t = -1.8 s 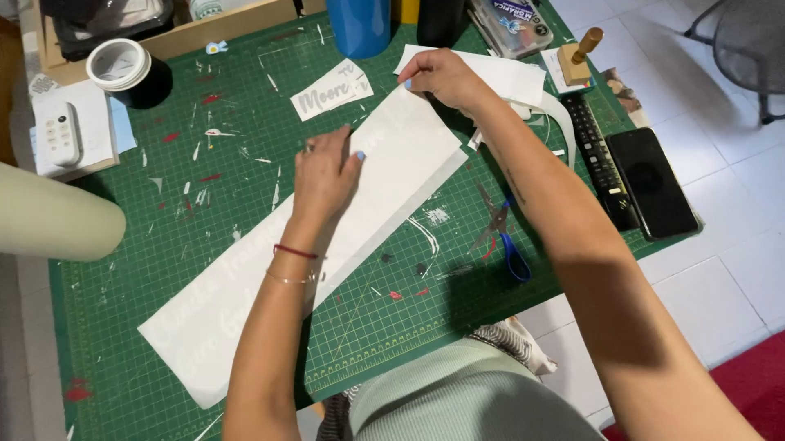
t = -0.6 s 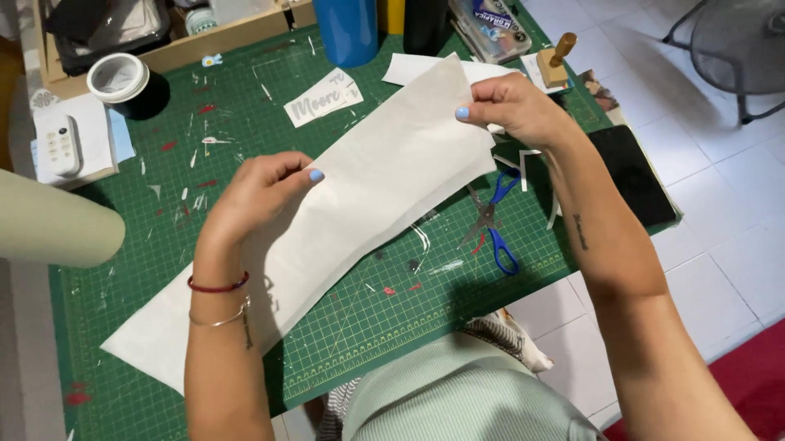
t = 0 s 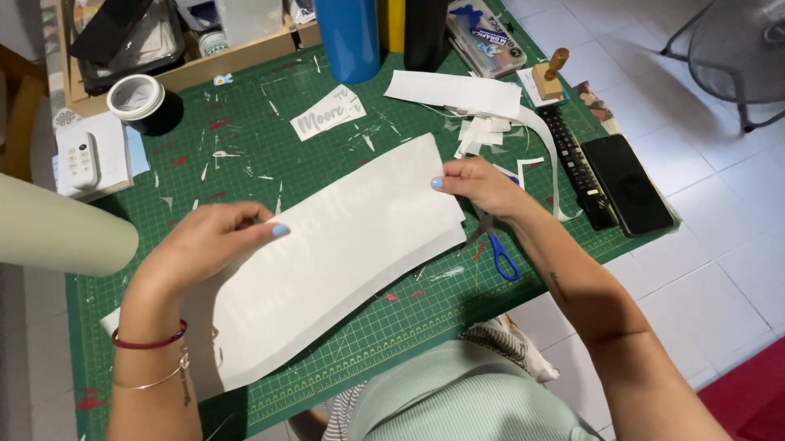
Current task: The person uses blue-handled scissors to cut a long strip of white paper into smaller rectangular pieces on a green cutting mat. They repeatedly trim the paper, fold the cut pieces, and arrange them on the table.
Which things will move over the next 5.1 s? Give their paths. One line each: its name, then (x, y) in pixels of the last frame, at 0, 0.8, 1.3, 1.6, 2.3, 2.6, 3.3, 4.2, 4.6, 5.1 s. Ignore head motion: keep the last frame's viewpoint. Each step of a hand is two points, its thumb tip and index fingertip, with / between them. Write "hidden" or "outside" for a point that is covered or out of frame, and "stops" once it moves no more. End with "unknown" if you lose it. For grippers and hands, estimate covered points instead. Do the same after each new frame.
long white paper sheet: (300, 272) (336, 228) (305, 227) (295, 245) (301, 232) (300, 234) (306, 231) stops
blue-handled scissors: (487, 228) (487, 228) (487, 228) (487, 228) (487, 228) (474, 233) (497, 248) (463, 325) stops
left hand: (276, 232)/(272, 237) (297, 188)/(299, 183) (339, 326)/(354, 332) (376, 351)/(404, 341) (412, 356)/(414, 317) (336, 333)/(391, 302) (396, 335)/(393, 306) (405, 333)/(400, 307) (383, 359)/(419, 372) (447, 367)/(445, 336)
right hand: (437, 181)/(431, 184) (501, 266)/(499, 270) (434, 293)/(432, 308) (429, 311)/(431, 331) (504, 253)/(496, 198) (510, 249)/(492, 212) (527, 270)/(537, 252) (487, 364)/(474, 355) (488, 363)/(478, 355) (481, 365)/(475, 339)

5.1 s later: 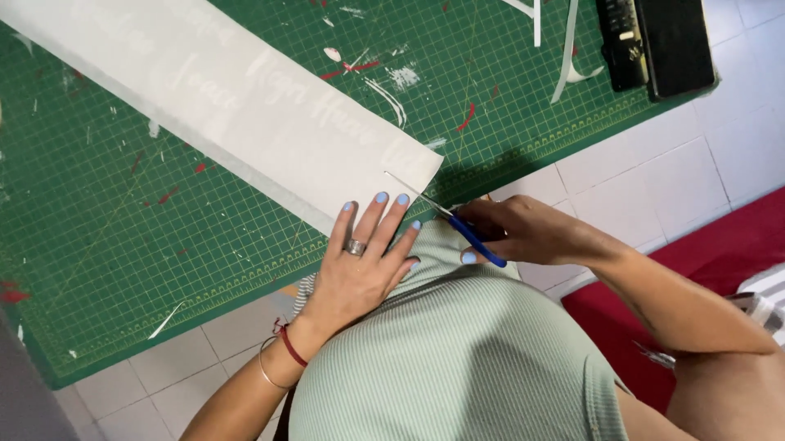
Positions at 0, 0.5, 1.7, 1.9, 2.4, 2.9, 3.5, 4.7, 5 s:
long white paper sheet: (221, 76) (220, 80) (213, 87) (209, 86) (205, 92) (205, 92) (203, 95) stops
blue-handled scissors: (444, 213) (442, 216) (435, 204) (433, 204) (424, 197) (432, 196) (408, 182) (395, 168) (397, 170)
left hand: (419, 259)/(419, 225) (415, 256)/(407, 216) (414, 260)/(411, 220) (415, 261)/(411, 220) (417, 265)/(415, 233) (412, 261)/(412, 233) (404, 268)/(416, 245) (401, 269)/(423, 248) (400, 269)/(424, 248)
right hand: (458, 256)/(454, 226) (460, 253)/(450, 231) (455, 240)/(449, 228) (452, 237)/(448, 230) (439, 232)/(438, 226) (455, 229)/(456, 233) (437, 215)/(428, 215) (420, 196)/(418, 195) (425, 196)/(424, 195)

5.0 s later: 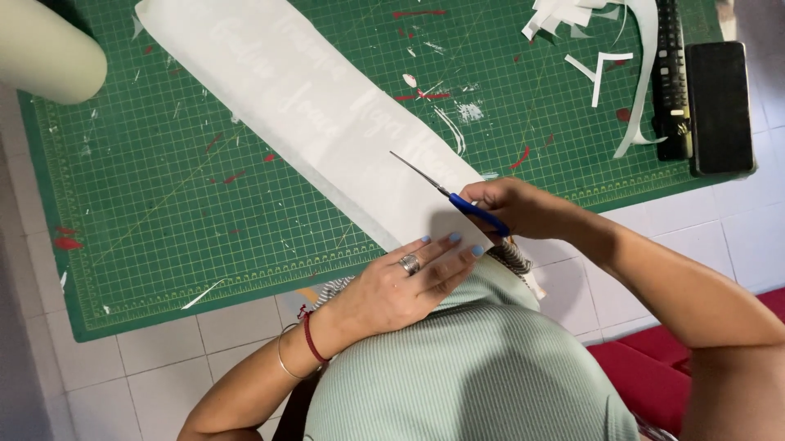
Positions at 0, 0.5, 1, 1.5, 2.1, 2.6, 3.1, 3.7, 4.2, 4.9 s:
long white paper sheet: (309, 98) (313, 98) (312, 100) (321, 84) (296, 85) (289, 91) (287, 93) (284, 97) (288, 96) (295, 101)
blue-handled scissors: (445, 194) (441, 187) (439, 187) (509, 208) (447, 152) (426, 140) (398, 140) (395, 146) (411, 145) (399, 150)
left hand: (449, 283)/(474, 267) (457, 283)/(479, 269) (456, 286)/(477, 271) (363, 278)/(393, 272) (376, 263)/(386, 229) (364, 279)/(379, 252) (365, 282)/(381, 255) (368, 286)/(387, 261) (358, 292)/(383, 264) (369, 297)/(391, 272)
right hand: (467, 223)/(465, 222) (455, 216)/(459, 216) (457, 211)/(457, 213) (548, 199)/(531, 239) (477, 171)/(482, 176) (455, 154)/(458, 160) (429, 151)/(430, 154) (423, 159)/(426, 160) (440, 156)/(442, 165) (429, 166)/(436, 166)

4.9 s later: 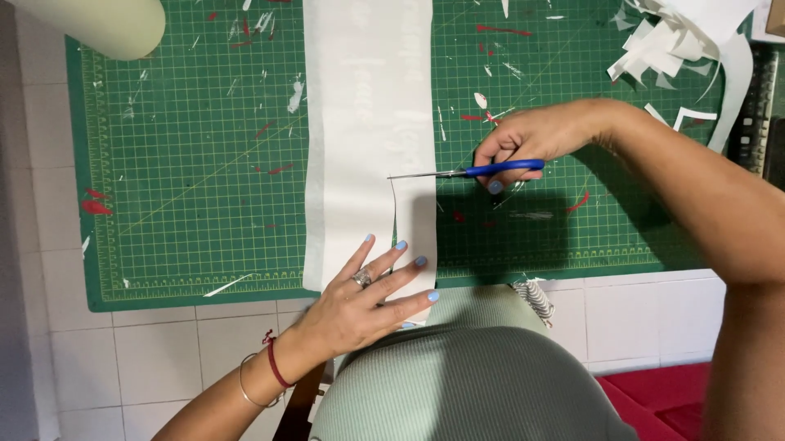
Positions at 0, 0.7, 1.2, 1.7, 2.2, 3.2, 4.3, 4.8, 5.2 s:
long white paper sheet: (368, 104) (382, 102) (386, 107) (394, 126) (372, 131) (381, 152) stops
blue-handled scissors: (461, 173) (512, 199) (406, 92) (431, 23) (412, 28) (629, 1) outside (471, 56) (483, 40)
rectangular white paper piece: hidden (433, 253) (463, 262) (461, 281) (397, 201) (553, 0) outside outside outside
left hand: (410, 324)/(436, 301) (423, 324)/(445, 308) (444, 326)/(469, 314) (410, 272)/(448, 233) (351, 165)/(351, 173) (516, 22)/(533, 6) outside outside outside
right hand: (491, 196)/(497, 196) (544, 225)/(546, 229) (399, 168)/(414, 106) (412, 67)/(433, 31) (382, 82)/(397, 24) (555, 18)/outside (576, 1)/outside (449, 101)/(451, 98) (456, 84)/(459, 81)

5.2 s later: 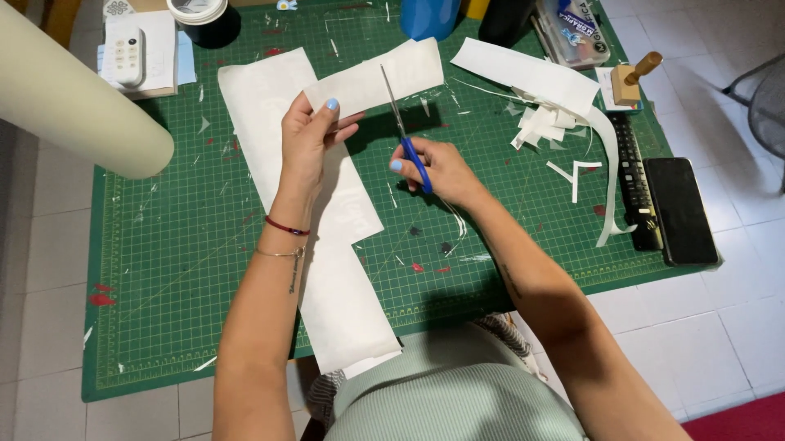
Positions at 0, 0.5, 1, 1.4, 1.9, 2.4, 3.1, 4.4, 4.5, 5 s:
blue-handled scissors: (404, 135) (403, 132) (404, 133) (406, 132) (404, 153) (443, 181) (444, 183) stops
rectangular white paper piece: (365, 83) (366, 83) (366, 85) (369, 105) (346, 107) (356, 113) (412, 142) (449, 132) stops
small square white paper piece: hidden hidden hidden (424, 90) (437, 119) stops
left hand: (332, 105)/(333, 95) (336, 108)/(337, 97) (336, 106)/(338, 95) (349, 115)/(350, 104) (327, 122)/(327, 110) (334, 110)/(343, 108) (403, 122)/(395, 137) (420, 129)/(414, 152) (429, 137)/(425, 161) (428, 145)/(427, 158)
right hand: (390, 165)/(394, 163) (390, 160)/(396, 162) (389, 161)/(399, 167) (389, 155)/(397, 165) (389, 179)/(405, 192) (458, 220)/(475, 176) (466, 210)/(474, 173) (461, 100)/(464, 117) (467, 96)/(466, 116) (464, 98)/(459, 117)

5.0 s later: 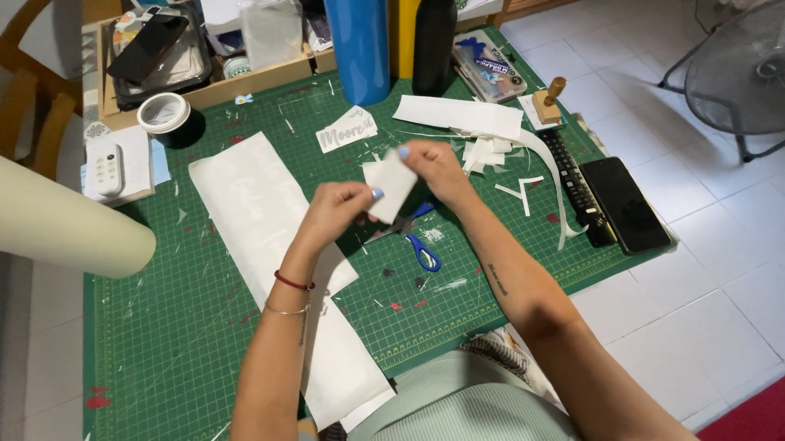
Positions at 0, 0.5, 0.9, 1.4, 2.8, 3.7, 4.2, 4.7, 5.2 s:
rectangular white paper piece: (392, 186) (386, 165) (388, 171) (365, 161) (364, 173) (375, 189) (369, 171) (335, 186) (333, 185)
left hand: (376, 196)/(378, 207) (380, 189)/(382, 204) (385, 195)/(384, 218) (344, 174)/(346, 190) (335, 167)/(343, 172) (355, 178)/(347, 197) (348, 177)/(347, 197) (296, 191)/(297, 187) (334, 220)/(329, 203)
right hand: (394, 152)/(395, 168) (367, 167)/(364, 178) (397, 146)/(393, 153) (421, 128)/(402, 130) (386, 163)/(390, 178) (372, 192)/(395, 199) (389, 162)/(392, 171) (341, 162)/(352, 168) (334, 203)/(331, 189)

